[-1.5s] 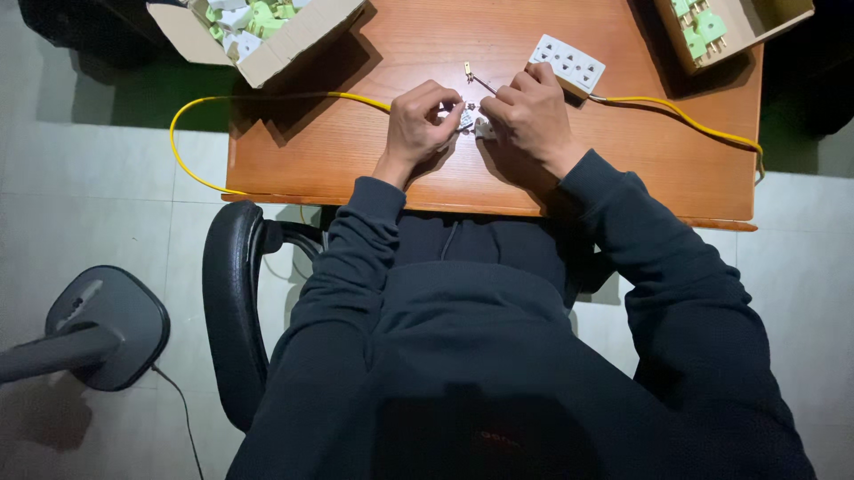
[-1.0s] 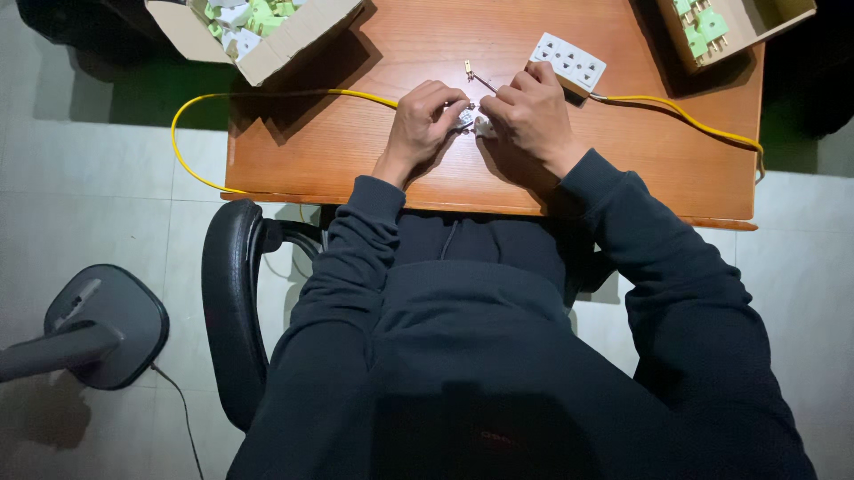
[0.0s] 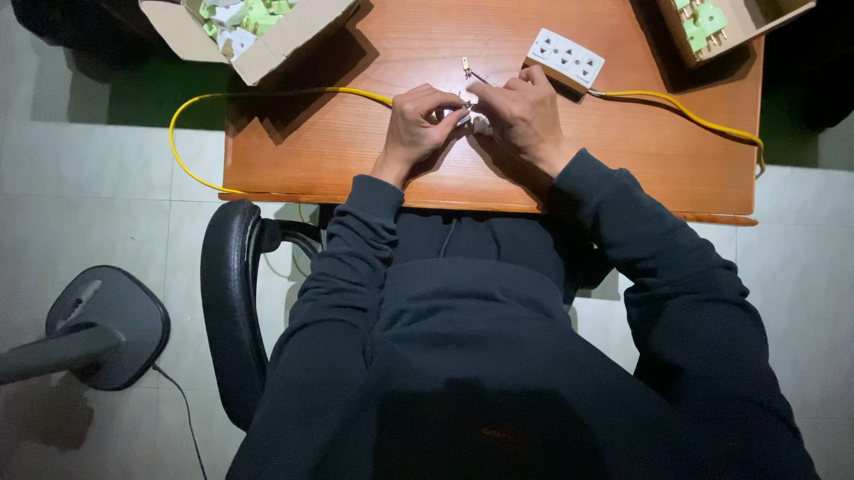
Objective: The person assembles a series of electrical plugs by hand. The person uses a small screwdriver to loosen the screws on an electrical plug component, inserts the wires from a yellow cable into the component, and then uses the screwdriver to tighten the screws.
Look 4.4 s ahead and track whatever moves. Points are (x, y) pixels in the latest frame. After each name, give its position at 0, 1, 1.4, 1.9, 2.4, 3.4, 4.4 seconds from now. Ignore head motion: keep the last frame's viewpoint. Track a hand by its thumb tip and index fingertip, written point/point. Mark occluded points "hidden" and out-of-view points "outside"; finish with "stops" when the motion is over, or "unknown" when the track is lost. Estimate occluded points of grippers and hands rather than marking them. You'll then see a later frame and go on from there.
small yellow-handled screwdriver: (484, 81) (484, 81) (502, 93) (518, 66) (499, 89) (504, 83) (494, 81)
right hand: (457, 122)/(471, 87) (470, 108)/(474, 99) (502, 85)/(499, 74) (525, 66)/(526, 62) (508, 73)/(505, 80) (474, 91)/(517, 77) (494, 79)/(504, 74)

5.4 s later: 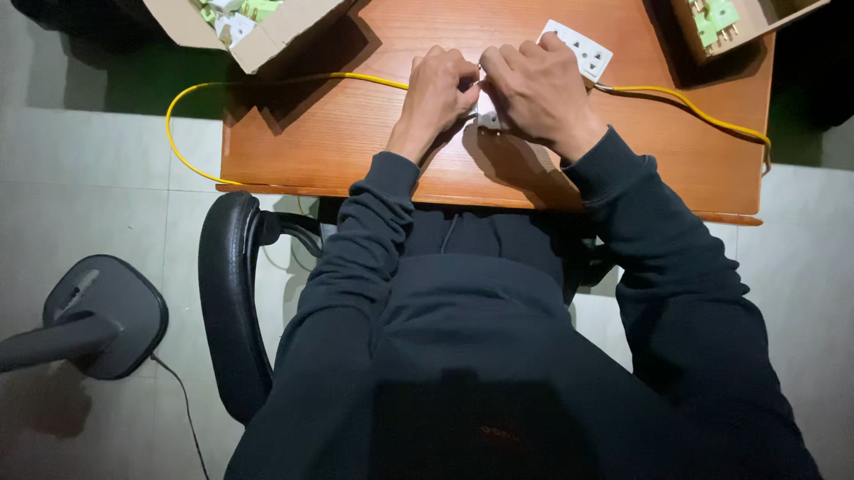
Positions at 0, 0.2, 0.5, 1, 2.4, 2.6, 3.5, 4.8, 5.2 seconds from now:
small yellow-handled screwdriver: (486, 80) (491, 77) (492, 72) (483, 77) (490, 84) (502, 74) (489, 48) stops
brass plug pin: (475, 83) (476, 81) (477, 80) hidden hidden hidden (473, 64) (473, 48) (468, 42)
left hand: (477, 83)/(471, 83) (476, 83)/(479, 76) (477, 83)/(479, 82) (471, 85)/(470, 87) (478, 88)/(474, 87) (476, 84)/(477, 83) (467, 73)/(468, 52) (463, 69)/(466, 60) (459, 65)/(462, 56)
right hand: (507, 69)/(505, 73) (495, 63)/(512, 71) (480, 64)/(515, 67) (499, 60)/(511, 71) (472, 75)/(513, 79) (485, 65)/(518, 68) (475, 87)/(478, 71) (476, 69)/(474, 67) (490, 58)/(483, 53)

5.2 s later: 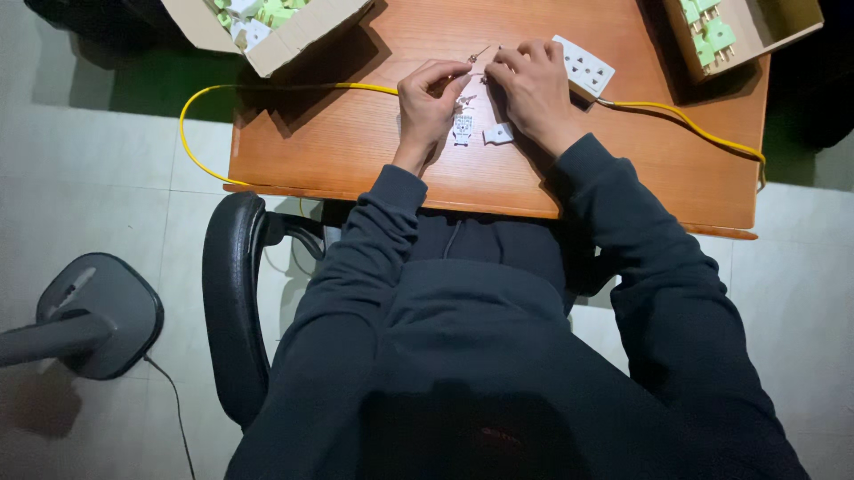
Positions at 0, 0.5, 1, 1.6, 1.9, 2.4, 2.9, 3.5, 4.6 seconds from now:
small yellow-handled screwdriver: (500, 49) (500, 49) (500, 49) (500, 49) (500, 49) (500, 49) (500, 49) (500, 49) (520, 80)
brass plug pin: (478, 55) (479, 58) (480, 60) (478, 65) (478, 71) stops
left hand: (468, 76)/(472, 67) (471, 79)/(475, 70) (475, 81)/(477, 71) (481, 84)/(475, 78) (484, 86)/(477, 81) (485, 89)/(478, 82) (484, 89)/(479, 86) stops
right hand: (497, 71)/(491, 66) (504, 76)/(498, 73) (500, 73)/(497, 72) (489, 78)/(490, 75) (477, 83)/(483, 77) (483, 84)/(485, 81) (482, 85)/(484, 88) (487, 87)/(492, 75) (518, 87)/(524, 81)

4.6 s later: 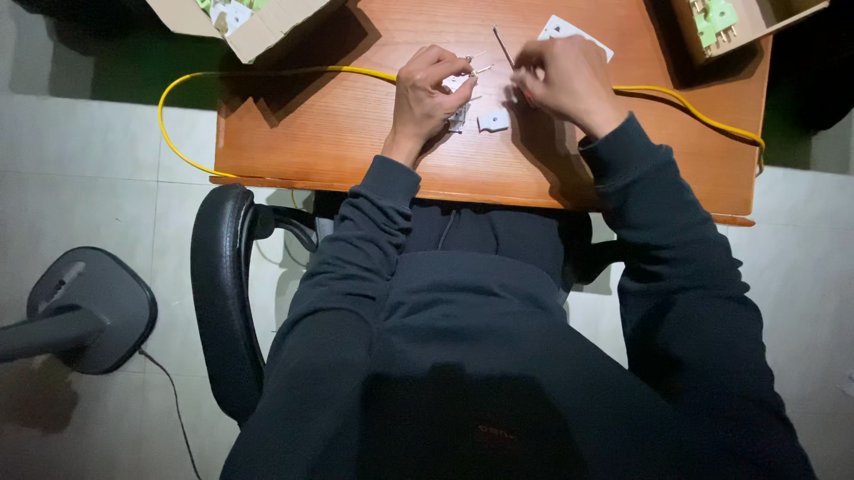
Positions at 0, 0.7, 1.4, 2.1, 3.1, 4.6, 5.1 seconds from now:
small yellow-handled screwdriver: (512, 65) (541, 54) (530, 62) (523, 77) (508, 66) (510, 75) (504, 79)
brass plug pin: (468, 59) (468, 63) (476, 62) hidden hidden (483, 89) (484, 89)
right hand: (512, 71)/(518, 65) (525, 35)/(526, 41) (528, 41)/(509, 54) (481, 67)/(513, 64) (476, 62)/(516, 57) (492, 63)/(509, 61) (478, 62)/(506, 62)

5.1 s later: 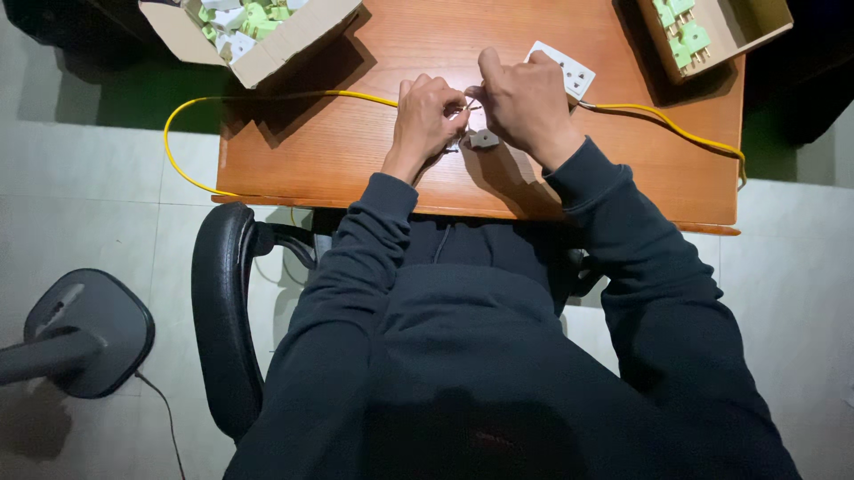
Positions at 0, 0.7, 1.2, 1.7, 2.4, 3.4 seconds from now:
brass plug pin: (475, 108) (475, 105) (473, 106) (469, 88) stops
right hand: (468, 82)/(495, 82) (484, 78)/(494, 74) (482, 81)/(492, 77) (489, 82)/(492, 84) (476, 75)/(497, 82) (496, 79)/(497, 89)

